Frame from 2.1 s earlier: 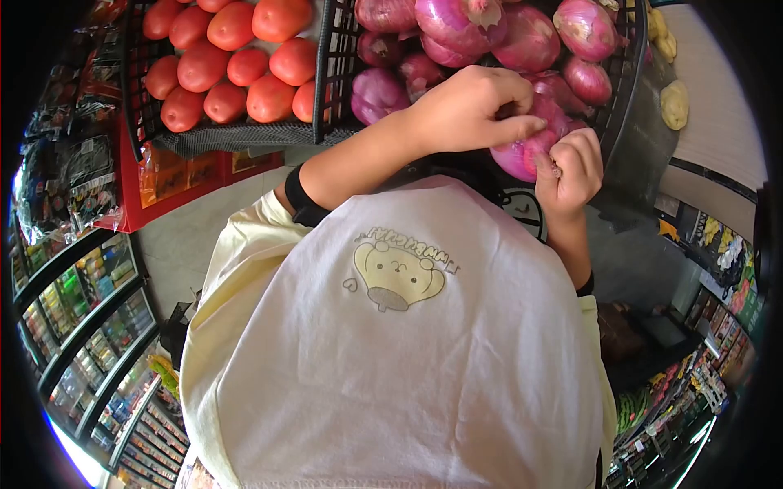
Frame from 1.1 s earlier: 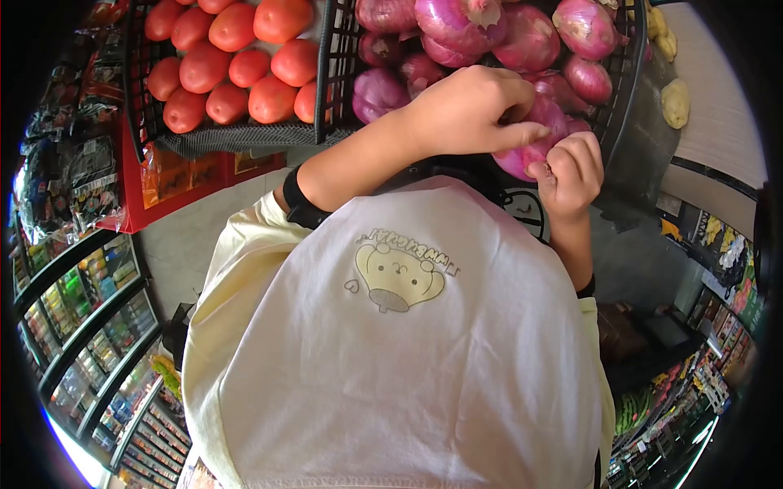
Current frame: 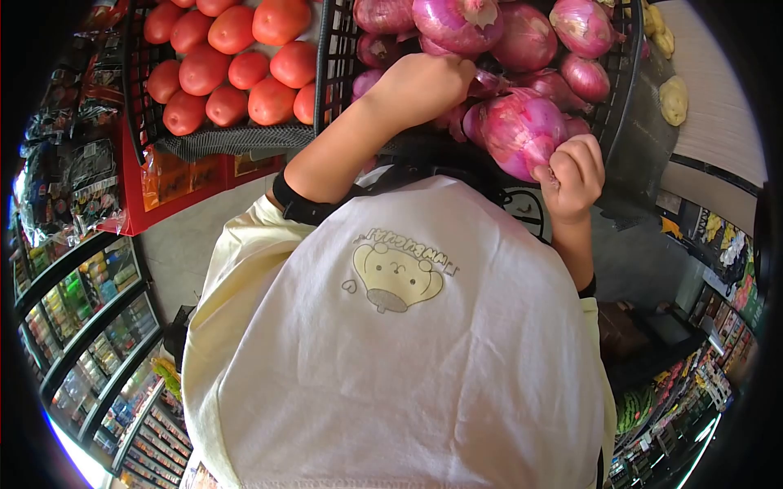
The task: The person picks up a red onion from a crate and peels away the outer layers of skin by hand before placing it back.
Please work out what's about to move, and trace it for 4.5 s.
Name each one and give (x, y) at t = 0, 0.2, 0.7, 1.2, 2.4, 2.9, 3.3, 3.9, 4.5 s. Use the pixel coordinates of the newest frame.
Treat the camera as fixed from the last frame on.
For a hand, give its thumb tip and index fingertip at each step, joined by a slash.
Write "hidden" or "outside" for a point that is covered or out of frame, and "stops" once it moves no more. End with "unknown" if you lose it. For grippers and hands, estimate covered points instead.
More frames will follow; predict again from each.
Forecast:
large red onion: (524, 134) (525, 135) (522, 137) (528, 137) (544, 136) (534, 137) stops
left hand: (458, 87)/(451, 81) (477, 88)/(454, 83) (513, 92)/(501, 84) (462, 89)/(457, 85) (429, 77)/(430, 71) (525, 78)/(510, 92) (493, 86)/(480, 86) (522, 93)/(509, 97) (511, 94)/(496, 84)
right hand: (518, 166)/(552, 162) (520, 169)/(553, 164) (512, 172)/(544, 165) (534, 161)/(562, 163) (581, 161)/(588, 154) (560, 161)/(575, 160) (558, 163)/(572, 163) (565, 160)/(575, 162) (560, 155)/(573, 159)

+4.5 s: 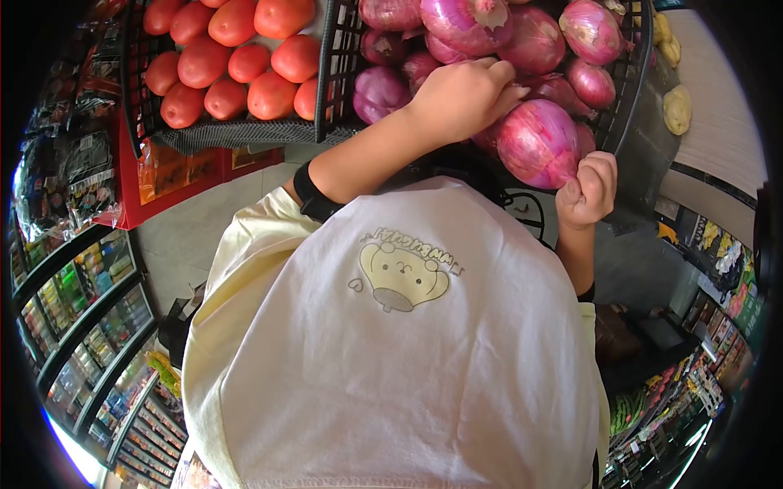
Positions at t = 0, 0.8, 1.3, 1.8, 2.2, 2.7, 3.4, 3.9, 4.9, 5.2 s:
large red onion: (538, 143) (535, 143) (541, 141) (540, 137) (536, 137) (533, 135) (534, 136) (538, 136) (547, 137) (558, 139)
left hand: (518, 99)/(503, 87) (504, 94)/(491, 87) (542, 129)/(524, 112) (541, 136)/(521, 129) (542, 129)/(518, 119) (528, 124)/(519, 116) (532, 125)/(524, 111) (514, 104)/(492, 96) (479, 83)/(465, 81) (444, 90)/(439, 84)
right hand: (564, 163)/(577, 168) (561, 166)/(574, 163) (564, 154)/(575, 159) (572, 137)/(574, 144) (565, 137)/(570, 147) (552, 134)/(561, 146) (554, 135)/(563, 149) (569, 134)/(574, 147) (596, 149)/(588, 149) (615, 151)/(601, 153)

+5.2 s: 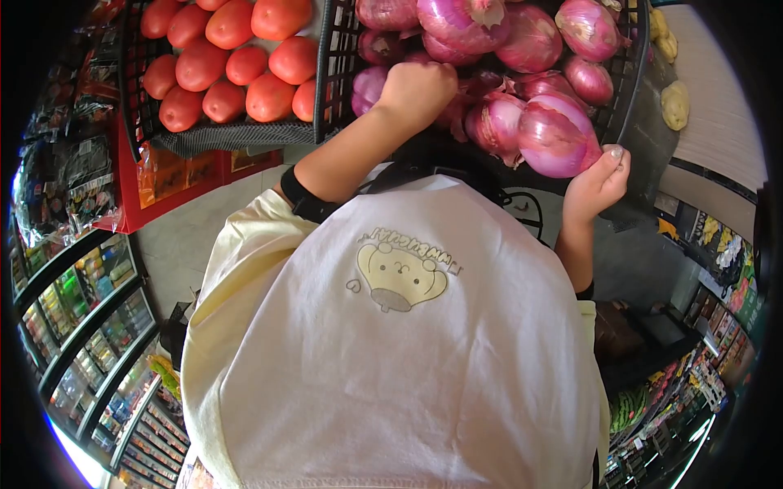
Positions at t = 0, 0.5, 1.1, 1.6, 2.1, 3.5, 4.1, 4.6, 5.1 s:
large red onion: (557, 136) (556, 135) (545, 133) (538, 133) (538, 132) (553, 132) (562, 130) (549, 129) (538, 132)
left hand: (442, 89)/(437, 84) (496, 109)/(509, 94) (519, 104)/(499, 89) (534, 125)/(524, 119) (528, 116)/(526, 93) (462, 79)/(460, 69) (500, 106)/(485, 104) (532, 119)/(505, 109) (542, 119)/(523, 113)
right hand: (613, 147)/(599, 149) (617, 149)/(600, 144) (599, 138)/(589, 155) (567, 126)/(569, 150) (569, 127)/(569, 148) (615, 140)/(597, 147) (624, 140)/(601, 142) (609, 134)/(594, 149) (560, 123)/(565, 145)

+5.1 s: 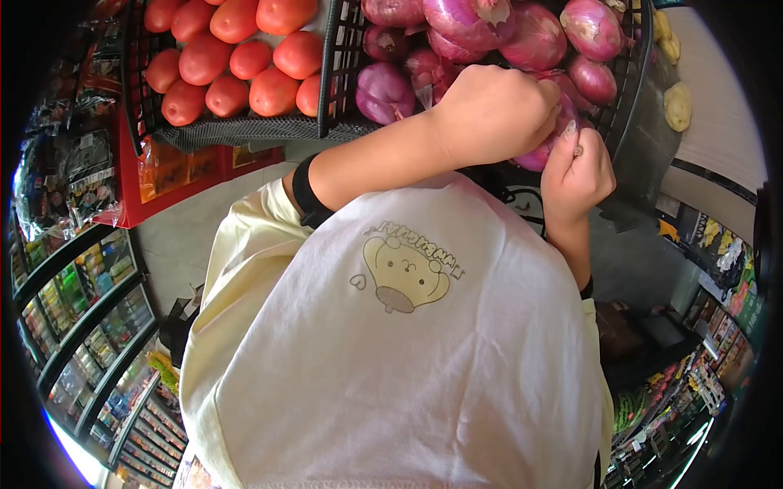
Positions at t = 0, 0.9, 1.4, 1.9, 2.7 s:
large red onion: (543, 128) (540, 127) (543, 128) (565, 128) (569, 126)
left hand: (547, 116)/(528, 109) (531, 99)/(509, 94) (535, 104)/(511, 99) (467, 76)/(453, 76) (430, 74)/(409, 79)
right hand: (565, 119)/(570, 142) (565, 117)/(571, 137) (570, 121)/(575, 138) (623, 139)/(605, 142) (627, 134)/(605, 132)

